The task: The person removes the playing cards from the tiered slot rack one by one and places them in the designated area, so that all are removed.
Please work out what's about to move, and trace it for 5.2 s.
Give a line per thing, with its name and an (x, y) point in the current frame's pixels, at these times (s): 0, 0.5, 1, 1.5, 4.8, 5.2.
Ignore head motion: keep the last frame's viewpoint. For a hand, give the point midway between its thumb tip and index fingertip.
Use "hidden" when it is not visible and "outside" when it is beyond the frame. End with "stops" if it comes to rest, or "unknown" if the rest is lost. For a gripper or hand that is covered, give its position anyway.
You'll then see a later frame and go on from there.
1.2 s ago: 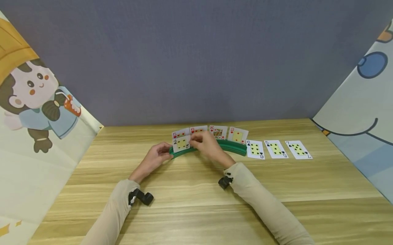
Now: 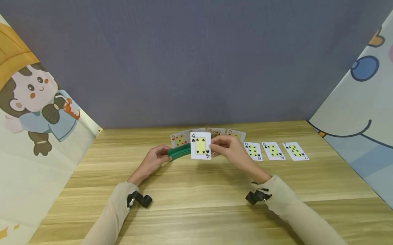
four of spades playing card: (201, 146) (227, 149) (243, 140) (269, 128) (318, 151) (318, 152)
right hand: (211, 147) (237, 147) (254, 140) (283, 128) (324, 143) (319, 137)

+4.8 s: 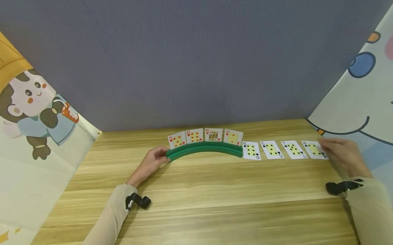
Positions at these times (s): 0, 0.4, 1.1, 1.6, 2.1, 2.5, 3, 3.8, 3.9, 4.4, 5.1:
two of diamonds playing card: (233, 138) (233, 138) (233, 138) (233, 138) (233, 138) (233, 138) (232, 138) (235, 136) (236, 136) (240, 136) (248, 146)
right hand: (322, 141) (317, 135) (300, 131) (279, 132) (252, 134) (243, 140) (244, 142) (247, 138) (248, 137) (252, 138) (261, 147)

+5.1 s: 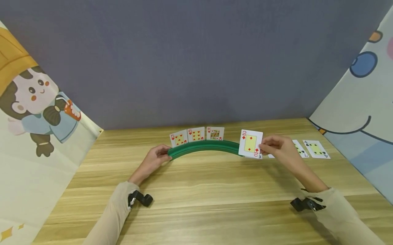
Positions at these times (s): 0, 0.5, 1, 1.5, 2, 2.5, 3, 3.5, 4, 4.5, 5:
two of diamonds playing card: (251, 144) (252, 154) (253, 166) (253, 169) (253, 169) (250, 169) stops
right hand: (263, 145) (265, 156) (266, 166) (265, 171) (266, 170) (266, 170) (265, 166) (255, 154) (242, 143) (232, 133) (227, 132)

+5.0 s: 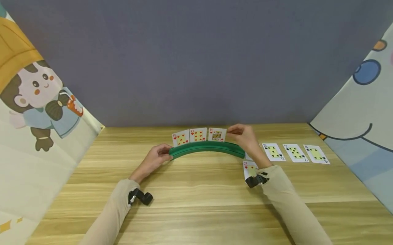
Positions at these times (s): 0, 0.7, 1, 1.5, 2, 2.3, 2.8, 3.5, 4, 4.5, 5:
king of diamonds playing card: (217, 135) (217, 135) (218, 135) (219, 133) (221, 131) (221, 130) (229, 138) (250, 148) (264, 154) (274, 160) (276, 170)
right hand: (229, 133) (227, 137) (226, 137) (229, 135) (231, 133) (231, 133) (240, 140) (262, 150) (277, 157) (288, 161) (290, 170)

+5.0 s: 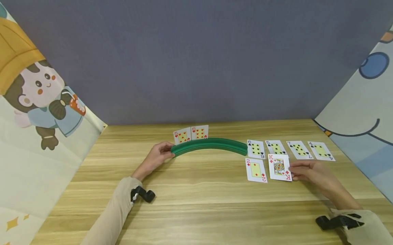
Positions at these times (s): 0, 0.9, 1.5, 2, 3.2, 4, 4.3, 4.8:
right hand: (293, 168) (293, 174) (293, 173) (289, 164) (249, 140) (218, 126) (213, 127) (209, 134)

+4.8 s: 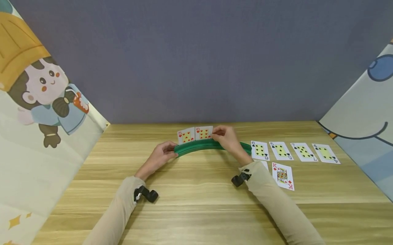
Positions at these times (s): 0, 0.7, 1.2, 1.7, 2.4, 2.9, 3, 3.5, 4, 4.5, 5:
six of hearts playing card: (204, 134) (205, 134) (206, 130) (209, 126) (214, 125) (222, 130) (224, 130) (237, 136) (250, 141) (267, 146) (287, 148)
right hand: (213, 135) (213, 135) (214, 133) (217, 130) (223, 129) (232, 133) (234, 134) (247, 139) (262, 145) (279, 152) (300, 154)

